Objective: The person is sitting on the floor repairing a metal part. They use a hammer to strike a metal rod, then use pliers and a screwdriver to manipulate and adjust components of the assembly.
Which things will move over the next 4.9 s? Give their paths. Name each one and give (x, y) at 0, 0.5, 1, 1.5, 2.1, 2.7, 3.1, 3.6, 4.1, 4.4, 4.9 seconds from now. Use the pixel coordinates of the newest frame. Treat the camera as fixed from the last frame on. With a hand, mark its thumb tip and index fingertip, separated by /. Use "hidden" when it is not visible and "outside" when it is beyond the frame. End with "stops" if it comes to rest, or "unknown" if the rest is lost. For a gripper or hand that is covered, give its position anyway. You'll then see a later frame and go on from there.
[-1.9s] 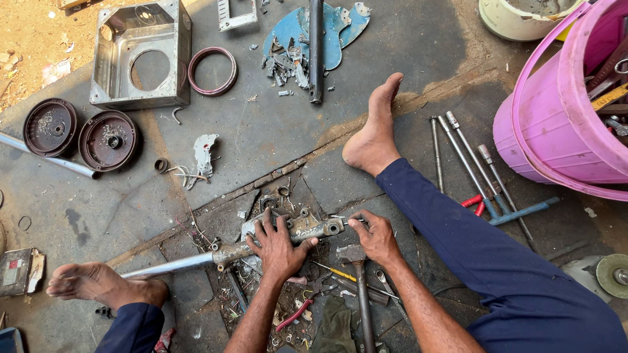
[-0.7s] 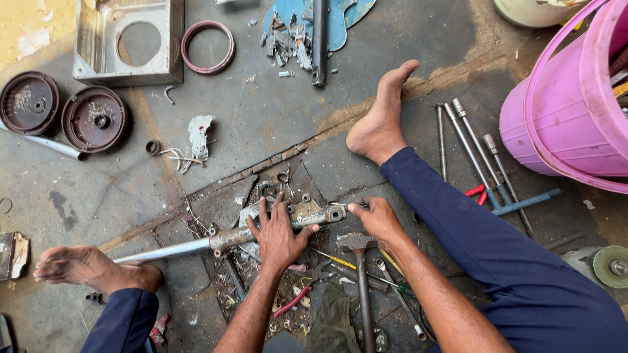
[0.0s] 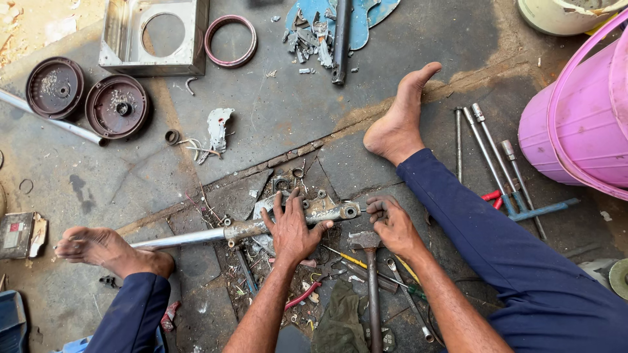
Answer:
right hand: (378, 225)/(368, 207) (375, 205)/(375, 199) (364, 207)/(375, 203) (364, 209)/(376, 208) stops

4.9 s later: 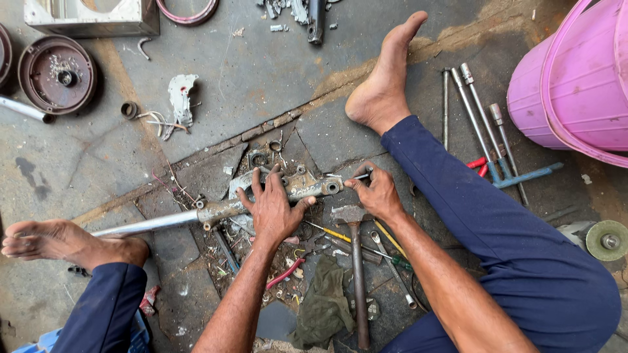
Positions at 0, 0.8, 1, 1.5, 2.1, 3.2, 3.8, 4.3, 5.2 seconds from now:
left hand: (316, 200)/(274, 170) (317, 196)/(276, 167) (318, 195)/(276, 166) (318, 198)/(277, 170) (318, 198)/(279, 173) (321, 190)/(279, 164) (318, 186)/(279, 163) (318, 190)/(279, 166) (317, 194)/(277, 168)
right hand: (344, 184)/(355, 184) (372, 177)/(364, 162) (384, 145)/(362, 145) (351, 159)/(334, 171) (347, 165)/(333, 172) (364, 172)/(369, 164) (362, 173)/(362, 169) (357, 175)/(352, 171) (354, 178)/(351, 180)

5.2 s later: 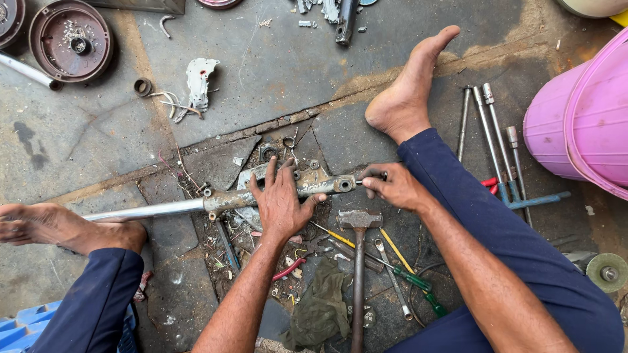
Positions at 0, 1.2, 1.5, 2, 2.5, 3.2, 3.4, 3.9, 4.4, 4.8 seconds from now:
red and pink handled pliers: (302, 251) (302, 251) (302, 251) (302, 251) (302, 251) (295, 251) (300, 260) (363, 244) (341, 241) (335, 237)
right hand: (364, 183)/(361, 184) (358, 179)/(360, 181) (357, 177)/(358, 179) (389, 155)/(378, 166) (358, 246)/(375, 248) (319, 242)/(310, 228) (331, 255)/(318, 236) (393, 228)/(393, 199) (311, 242)/(339, 211) (306, 233)/(328, 217)

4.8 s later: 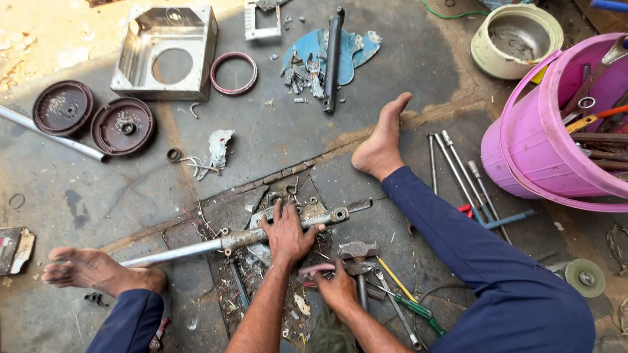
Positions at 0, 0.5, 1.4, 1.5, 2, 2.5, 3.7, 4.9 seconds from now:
red and pink handled pliers: (339, 272) (373, 272) (394, 259) (395, 260) (395, 257) (392, 233) (371, 222) (408, 209)
left hand: (324, 227)/(291, 204) (325, 227)/(290, 202) (301, 215)/(277, 193) (298, 213)/(273, 193) (301, 216)/(278, 197) (350, 226)/(344, 200) (356, 220)/(354, 213) (350, 220)/(351, 213)
right hand: (313, 275)/(331, 260) (360, 295)/(362, 276) (364, 288)/(363, 266) (364, 291)/(362, 270) (369, 287)/(366, 265) (373, 268)/(395, 228) (365, 258)/(375, 226) (378, 241)/(387, 232)

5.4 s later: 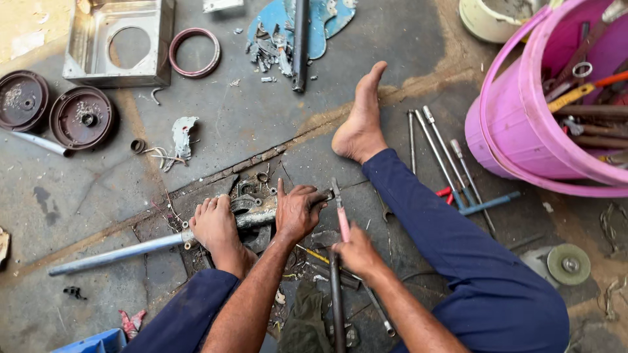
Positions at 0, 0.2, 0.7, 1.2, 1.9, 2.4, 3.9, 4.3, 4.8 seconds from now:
motorcycle fork leg with chrome tube: (189, 236) (189, 236) (187, 237) (187, 237) (188, 230) (194, 226) (215, 218) stops
red and pink handled pliers: (341, 209) (339, 207) (364, 211) (362, 218) stops
green-handled screwdriver with yellow shaft: (384, 282) (384, 282) (384, 282) (384, 282) hidden hidden (390, 280) (398, 274) (399, 272)
left hand: (325, 205)/(326, 197) (323, 205)/(325, 196) (314, 216)/(304, 181) (287, 234)/(268, 199) (3, 270)/outside (164, 271)/(156, 228) (229, 284)/(217, 269) stops
right hand: (337, 244)/(343, 225) (338, 239)/(343, 226) (360, 240)/(380, 221) (314, 232)/(328, 210) (287, 181)/(285, 184) (320, 183)/(320, 185) (410, 302)/(422, 278) (416, 267)/(423, 255) (417, 271)/(421, 259)

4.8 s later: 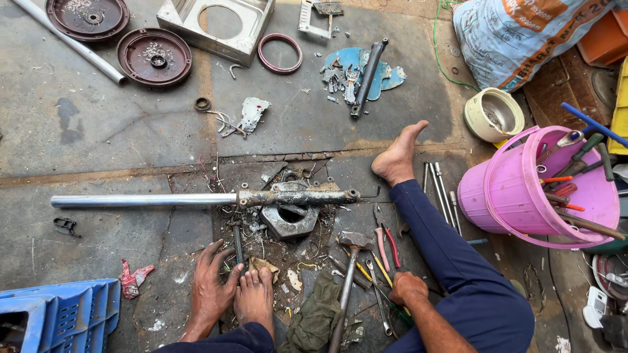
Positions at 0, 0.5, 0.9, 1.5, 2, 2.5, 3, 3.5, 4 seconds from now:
motorcycle fork leg with chrome tube: (246, 198) (246, 198) (246, 198) (227, 200) (229, 203) (224, 203) (231, 205) (236, 206) (238, 208)
green-handled screwdriver with yellow shaft: (392, 286) (392, 255) (323, 218) (256, 136) (255, 143) (232, 166) (245, 151) (236, 148) (224, 137)
left hand: (240, 266)/(231, 251) (255, 266)/(246, 244) (274, 228)/(279, 220) (262, 192)/(257, 166) (249, 218)/(242, 190) (251, 223)/(242, 192) (252, 223)/(243, 191) (251, 226)/(241, 193) (254, 223)/(239, 195)
right hand: (396, 294)/(397, 285) (392, 264)/(392, 249) (307, 227)/(306, 222) (261, 128)/(262, 101) (267, 133)/(269, 111) (250, 160)/(241, 136) (264, 146)/(262, 122) (249, 144)/(243, 124) (219, 121)/(221, 101)

